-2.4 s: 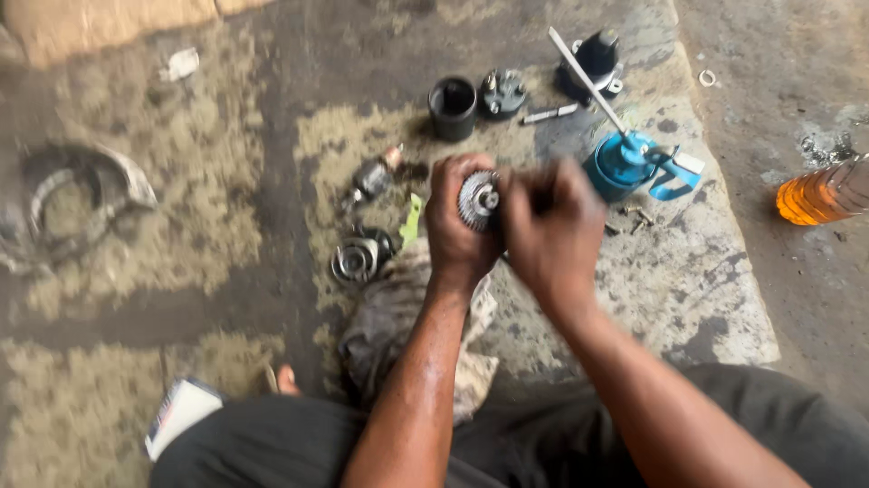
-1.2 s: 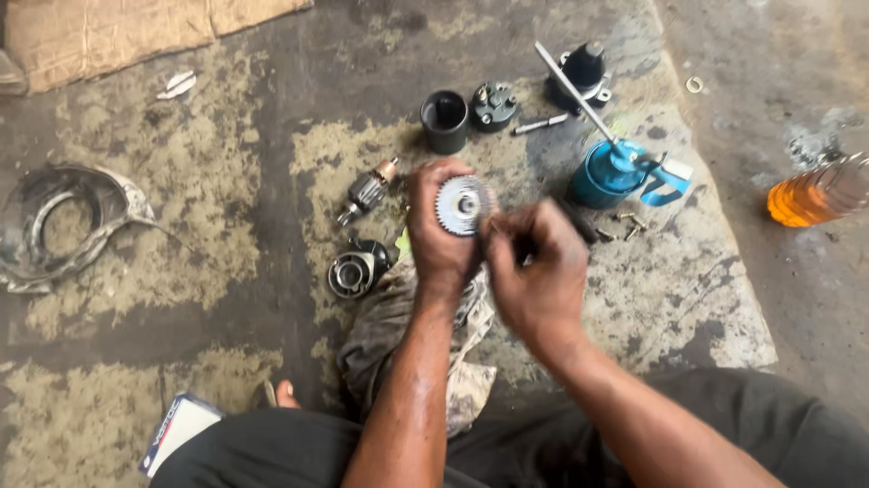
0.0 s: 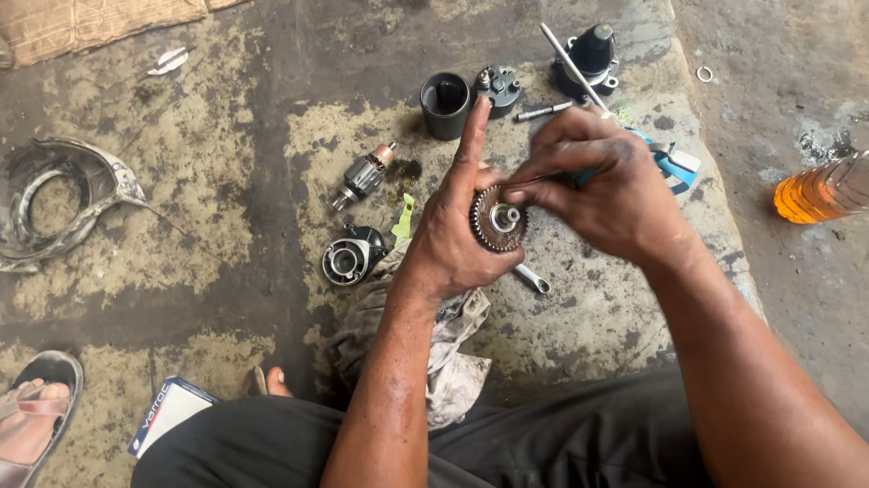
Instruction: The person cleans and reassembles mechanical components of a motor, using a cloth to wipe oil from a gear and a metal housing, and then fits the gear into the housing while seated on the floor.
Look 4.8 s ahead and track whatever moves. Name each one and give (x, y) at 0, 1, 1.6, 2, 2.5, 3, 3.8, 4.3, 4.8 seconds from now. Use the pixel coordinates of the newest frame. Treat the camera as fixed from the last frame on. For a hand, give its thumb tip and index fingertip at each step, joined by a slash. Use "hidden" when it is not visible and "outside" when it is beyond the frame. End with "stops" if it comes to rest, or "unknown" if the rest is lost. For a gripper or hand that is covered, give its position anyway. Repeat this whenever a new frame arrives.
toothed metal gear with shaft: (500, 218) (500, 222) (511, 230) (505, 229) (510, 236) (502, 244) (502, 247) (503, 238) (497, 231)
small piece of sandpaper: (523, 184) (523, 205) (513, 210) (518, 214) hidden hidden hidden hidden (493, 199)
left hand: (525, 244)/(477, 99) (514, 262)/(503, 117) (517, 267)/(520, 126) (513, 272)/(513, 124) (514, 269)/(519, 127) (516, 280)/(514, 133) (506, 277)/(513, 133) (503, 273)/(508, 131) (500, 272)/(499, 124)
right hand: (511, 202)/(510, 184) (529, 240)/(501, 187) (531, 210)/(514, 195) (537, 233)/(510, 201) (535, 215)/(502, 227) (531, 199)/(490, 221) (509, 218)/(480, 225) (535, 203)/(482, 230) (541, 202)/(488, 213)

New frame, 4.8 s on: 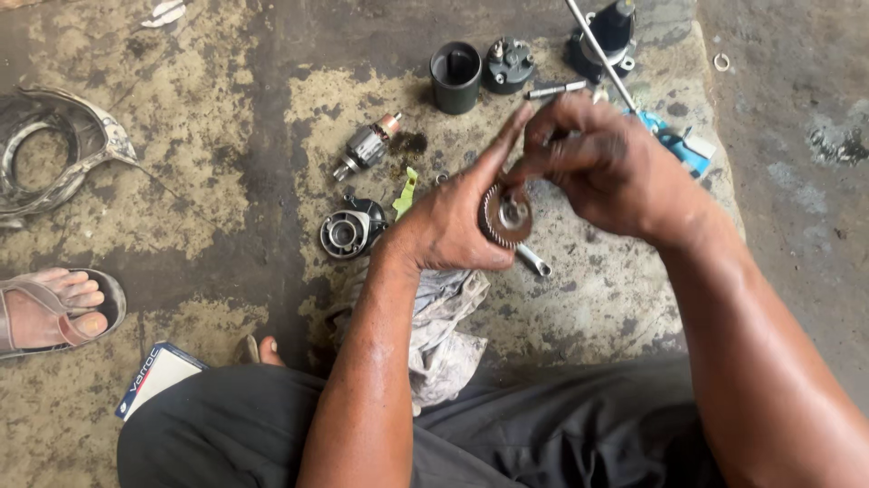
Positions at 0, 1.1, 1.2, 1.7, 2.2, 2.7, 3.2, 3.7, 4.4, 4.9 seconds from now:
toothed metal gear with shaft: (506, 214) (504, 213) (503, 213) (507, 209) (503, 210) (479, 185) (470, 176) (473, 173) (503, 179) (496, 150)
small piece of sandpaper: (505, 180) hidden hidden hidden (502, 171) (508, 172) (498, 160) (502, 165) (522, 145) (562, 154)
left hand: (506, 256)/(516, 102) (526, 243)/(509, 83) (525, 254)/(526, 102) (522, 248)/(525, 103) (522, 246)/(512, 88) (511, 210)/(476, 77) (526, 179)/(518, 103) (533, 175)/(474, 74) (539, 196)/(480, 97) (537, 168)/(484, 108)
right hand: (554, 185)/(500, 194) (546, 180)/(498, 198) (550, 172)/(496, 189) (535, 180)/(503, 175) (531, 170)/(498, 190) (513, 183)/(497, 172) (504, 178)/(502, 159) (504, 176)/(514, 174) (527, 134)/(531, 138) (560, 133)/(561, 141)

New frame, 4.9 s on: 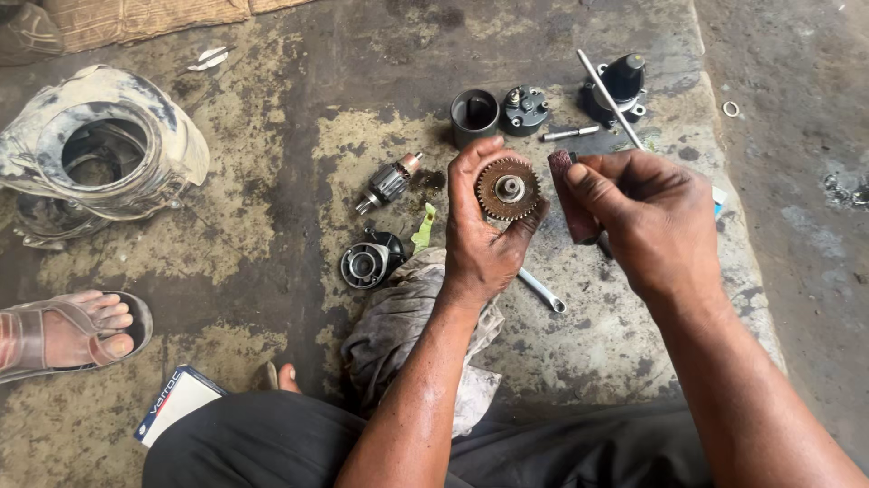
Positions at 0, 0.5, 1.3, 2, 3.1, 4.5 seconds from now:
toothed metal gear with shaft: (508, 188) (523, 197) (517, 197) (519, 213) (533, 240) hidden
small piece of sandpaper: (570, 194) (554, 175) (555, 159) (541, 185) (515, 210) (520, 219)
stained grey cloth rag: (418, 339) (418, 339) (418, 339) (418, 339) (418, 339) (473, 315)
left hand: (547, 205)/(496, 150) (529, 208)/(520, 153) (530, 217)/(509, 150) (516, 228)/(509, 142) (545, 268)/(523, 142) (491, 266)/(476, 169)
right hand: (568, 174)/(569, 182) (552, 167)/(559, 170) (551, 174)/(557, 195) (544, 191)/(556, 187) (535, 208)/(529, 202) (486, 257)/(473, 231)

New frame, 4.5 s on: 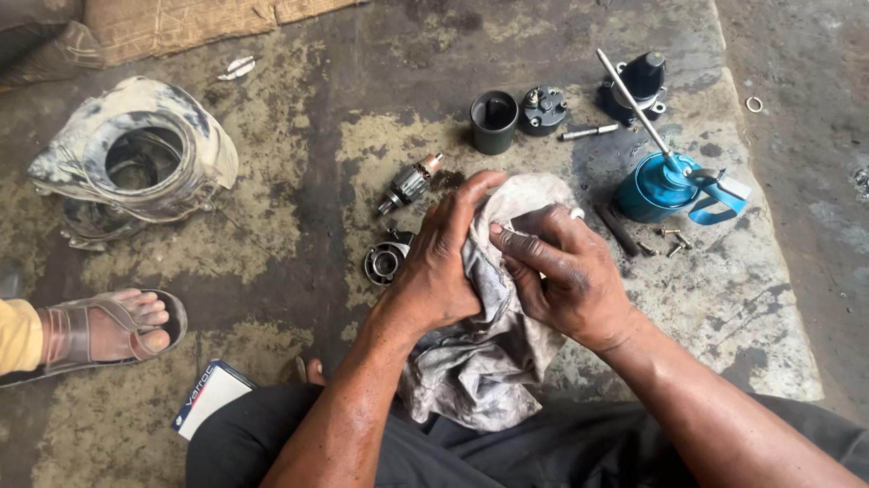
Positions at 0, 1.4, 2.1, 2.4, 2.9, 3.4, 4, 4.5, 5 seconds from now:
toothed metal gear with shaft: hidden (471, 203) (455, 200) (471, 202) (502, 180) (474, 221) (470, 198) (516, 226) (507, 232)
stained grey cloth rag: (492, 312) (516, 287) (513, 289) (509, 286) (516, 292) (507, 290) (481, 354) (490, 356) (490, 356)
left hand: (510, 267)/(493, 173) (509, 219)/(436, 127) (516, 251)/(422, 145) (497, 231)/(456, 133) (531, 257)/(468, 135) (522, 259)/(448, 125) (496, 201)/(416, 108) (534, 248)/(506, 160) (501, 256)/(504, 168)
right hand: (505, 258)/(492, 233) (500, 282)/(516, 207) (454, 319)/(502, 198) (458, 325)/(518, 181) (443, 349)/(481, 198) (487, 319)/(517, 184) (562, 266)/(543, 279) (578, 261)/(572, 234) (547, 223)/(541, 213)

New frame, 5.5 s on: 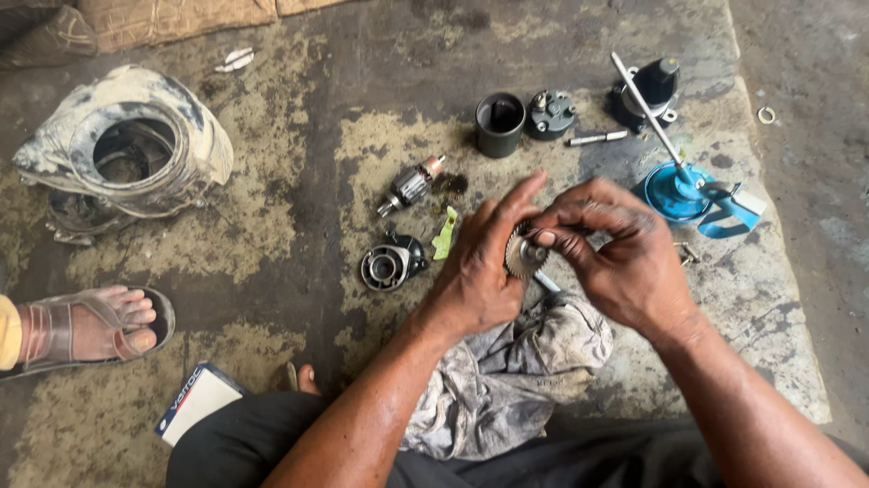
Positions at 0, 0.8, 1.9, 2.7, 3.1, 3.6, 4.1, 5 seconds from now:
toothed metal gear with shaft: (525, 249) (518, 241) (504, 235) (521, 247) (502, 236) (494, 222) (497, 220) (504, 214)
small piece of sandpaper: (532, 237) (531, 225) (533, 226) (535, 214) (537, 234) (530, 226) (543, 228) (529, 218)
left hand: (509, 271)/(531, 180) (518, 257)/(529, 167) (512, 253)/(528, 196) (532, 256)/(539, 187) (519, 252)/(498, 140) (508, 235)/(506, 174) (517, 242)/(512, 160) (530, 240)/(489, 129)
right hand: (543, 242)/(543, 228) (539, 232)/(538, 222) (535, 229)/(533, 219) (540, 219)/(540, 210) (543, 233)/(544, 226) (539, 230)/(541, 227) (550, 222)/(556, 216) (539, 211)/(539, 213)

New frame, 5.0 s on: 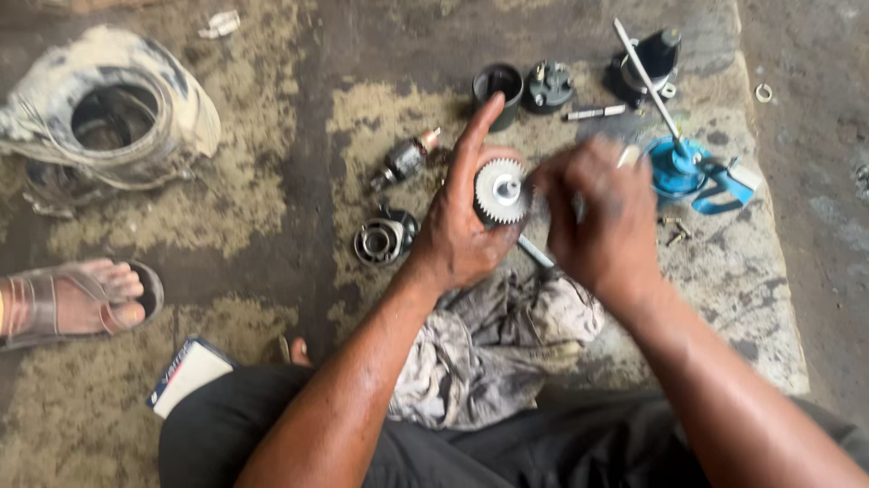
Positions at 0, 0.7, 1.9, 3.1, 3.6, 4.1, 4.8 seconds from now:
small piece of sandpaper: (530, 194) (533, 188) (517, 211) (526, 201) (513, 209) (532, 177) (539, 176)
left hand: (529, 217)/(490, 101) (511, 217)/(486, 99) (533, 215)/(489, 105) (530, 217)/(490, 105) (534, 219)/(485, 100) (533, 209)/(487, 101) (537, 222)/(502, 123)
right hand: (540, 187)/(540, 189) (547, 193)/(538, 196) (533, 209)/(517, 203) (543, 202)/(527, 205) (551, 191)/(532, 189) (547, 187)/(544, 188) (555, 190)/(544, 174)

